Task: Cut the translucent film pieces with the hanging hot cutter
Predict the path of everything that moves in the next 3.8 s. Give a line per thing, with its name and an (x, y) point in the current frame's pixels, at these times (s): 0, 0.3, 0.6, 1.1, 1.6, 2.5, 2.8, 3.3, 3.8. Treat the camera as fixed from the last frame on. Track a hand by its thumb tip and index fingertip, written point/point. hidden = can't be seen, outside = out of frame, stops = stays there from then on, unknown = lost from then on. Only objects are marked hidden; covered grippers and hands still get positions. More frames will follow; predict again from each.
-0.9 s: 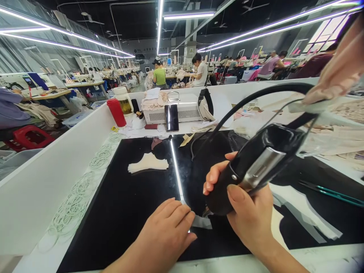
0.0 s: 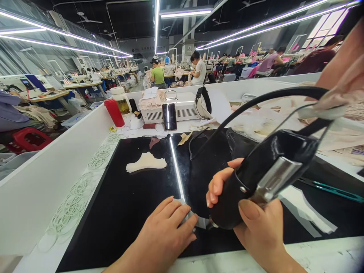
black handheld hot cutter: (263, 178) (277, 175) (271, 174) (271, 174) (278, 176) (209, 181) (193, 179) (186, 178) (189, 189)
left hand: (196, 233)/(197, 218) (196, 231)/(196, 217) (204, 243)/(202, 223) (207, 246)/(204, 223) (207, 241)/(205, 219) (161, 237)/(164, 229) (161, 235)/(164, 222) (151, 225)/(161, 222) (151, 225)/(163, 222)
right hand: (235, 195)/(233, 168) (249, 193)/(247, 168) (240, 190)/(241, 166) (237, 188)/(241, 165) (246, 191)/(243, 167) (175, 206)/(186, 178) (162, 201)/(174, 178) (157, 196)/(168, 178) (160, 206)/(167, 182)

